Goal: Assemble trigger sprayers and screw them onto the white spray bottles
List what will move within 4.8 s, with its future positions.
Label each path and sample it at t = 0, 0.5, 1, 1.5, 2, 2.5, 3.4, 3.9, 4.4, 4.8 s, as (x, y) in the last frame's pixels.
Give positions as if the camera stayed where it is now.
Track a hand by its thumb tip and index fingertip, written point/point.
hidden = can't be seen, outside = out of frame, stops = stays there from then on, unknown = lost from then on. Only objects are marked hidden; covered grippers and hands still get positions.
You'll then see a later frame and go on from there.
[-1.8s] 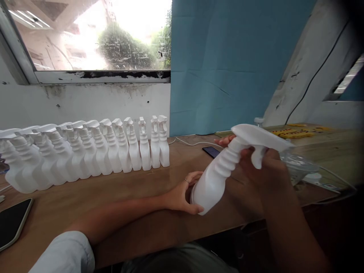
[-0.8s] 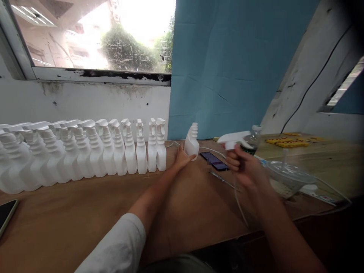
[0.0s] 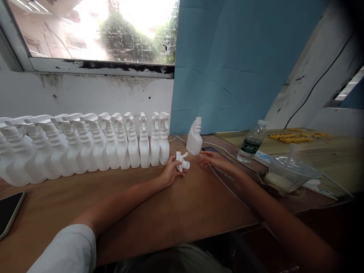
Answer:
white trigger sprayer: (182, 162) (179, 165) (181, 166) (183, 167) (182, 167) (179, 163) (182, 161) (189, 168) stops
small screwdriver: hidden hidden (206, 170) (206, 180) (208, 179) (197, 187) (221, 176) (232, 176) (229, 172) (221, 173)
right hand: (198, 155)/(199, 156) (221, 166)/(226, 167) (202, 170)/(200, 169) (202, 182)/(196, 183) (203, 180)/(196, 183) (196, 188)/(185, 186) (208, 172)/(200, 169) (215, 171)/(217, 183) (215, 169)/(215, 174) (208, 173)/(208, 176)

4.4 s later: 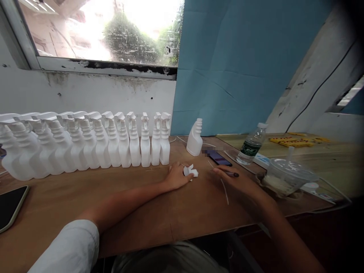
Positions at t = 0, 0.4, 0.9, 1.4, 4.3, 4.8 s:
white plastic bottle: (165, 147) (165, 147) (165, 147) (165, 147) (179, 138) (180, 138)
white trigger sprayer: (166, 118) (166, 118) (166, 118) (166, 118) (235, 137) (224, 140)
small screwdriver: (227, 172) (220, 173) (185, 132) (183, 130) hidden hidden
thin translucent dip tube: hidden hidden hidden hidden (241, 188) (232, 185)
left hand: (193, 175)/(190, 168) (193, 173)/(189, 168) (195, 173)/(192, 166) (190, 168)/(190, 165) (188, 152)/(174, 140) (187, 152)/(174, 140)
right hand: (214, 170)/(214, 174) (207, 173)/(208, 176) (174, 134)/(175, 130) (173, 131)/(175, 128) (228, 141)/(236, 147) unknown

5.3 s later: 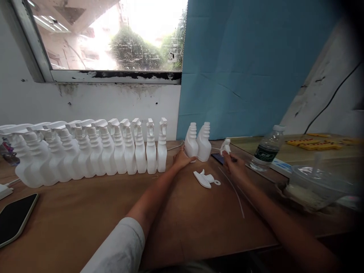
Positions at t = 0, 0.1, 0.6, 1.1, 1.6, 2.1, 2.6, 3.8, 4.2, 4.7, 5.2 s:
white trigger sprayer: (228, 148) (226, 148) (222, 151) (194, 175) (186, 177) (190, 184) (188, 181) (186, 178) (186, 177) (186, 179) (190, 178)
small screwdriver: hidden hidden (233, 159) (210, 178) (219, 184) (221, 186) (222, 188) (213, 192) (208, 189) (209, 194) (239, 180)
thin translucent dip tube: (239, 192) (238, 192) (220, 179) stops
left hand: (198, 158)/(185, 144) (199, 158)/(187, 145) (201, 158)/(193, 151) (191, 163)/(193, 170) (190, 163)/(186, 171) (199, 172)/(193, 178) (195, 166)/(190, 175) (190, 162)/(187, 171) stops

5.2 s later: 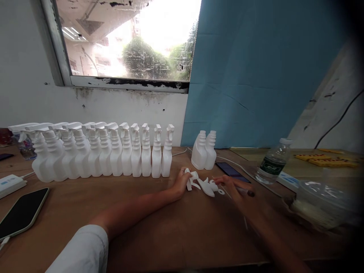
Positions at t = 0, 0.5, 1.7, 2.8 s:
white plastic bottle: (167, 159) (167, 159) (167, 159) (205, 162)
white trigger sprayer: (170, 130) (170, 130) (170, 130) (251, 146)
small screwdriver: (243, 190) (247, 180) hidden hidden
right hand: (223, 177)/(216, 184) (231, 172)/(230, 187) (168, 138)/(169, 136) (235, 145)/(237, 149)

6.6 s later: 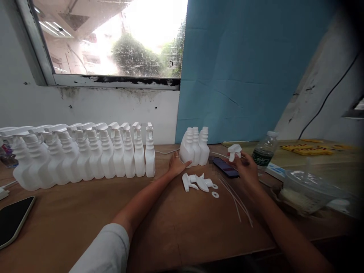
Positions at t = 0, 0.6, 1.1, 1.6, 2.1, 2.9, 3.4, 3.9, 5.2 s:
white trigger sprayer: (234, 152) (187, 181) (176, 186) (178, 190) (177, 188) (175, 185) (176, 183) hidden (180, 194)
white trigger sprayer: (150, 129) (150, 129) (150, 129) (150, 129) (150, 129) (150, 129) (150, 129) (150, 129) (166, 128)
small screwdriver: hidden (204, 187) (216, 192) (209, 197) (205, 203) (200, 202) (219, 193) (237, 184) hidden
left hand: (192, 162)/(180, 151) (187, 178)/(188, 176) (182, 172)/(178, 180) (185, 177)/(179, 182) (184, 177)/(178, 182) (182, 174)/(177, 179) (178, 166)/(177, 177) unknown
right hand: (234, 153)/(235, 151) (190, 181)/(189, 176) (203, 180)/(200, 187) (194, 190)/(196, 197) (192, 195)/(192, 202) (187, 196)/(179, 193) (182, 204)/(178, 197) (219, 180)/(220, 187) (160, 135)/(166, 134)

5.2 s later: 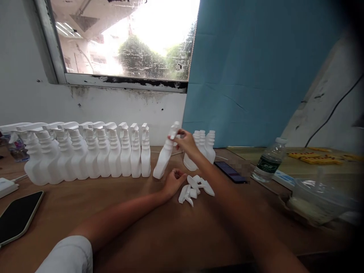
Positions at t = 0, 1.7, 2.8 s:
white plastic bottle: (163, 160) hidden (183, 152)
white trigger sprayer: (175, 130) (350, 168) hidden
right hand: (169, 136)/(175, 136) (320, 173)/(288, 146) unknown

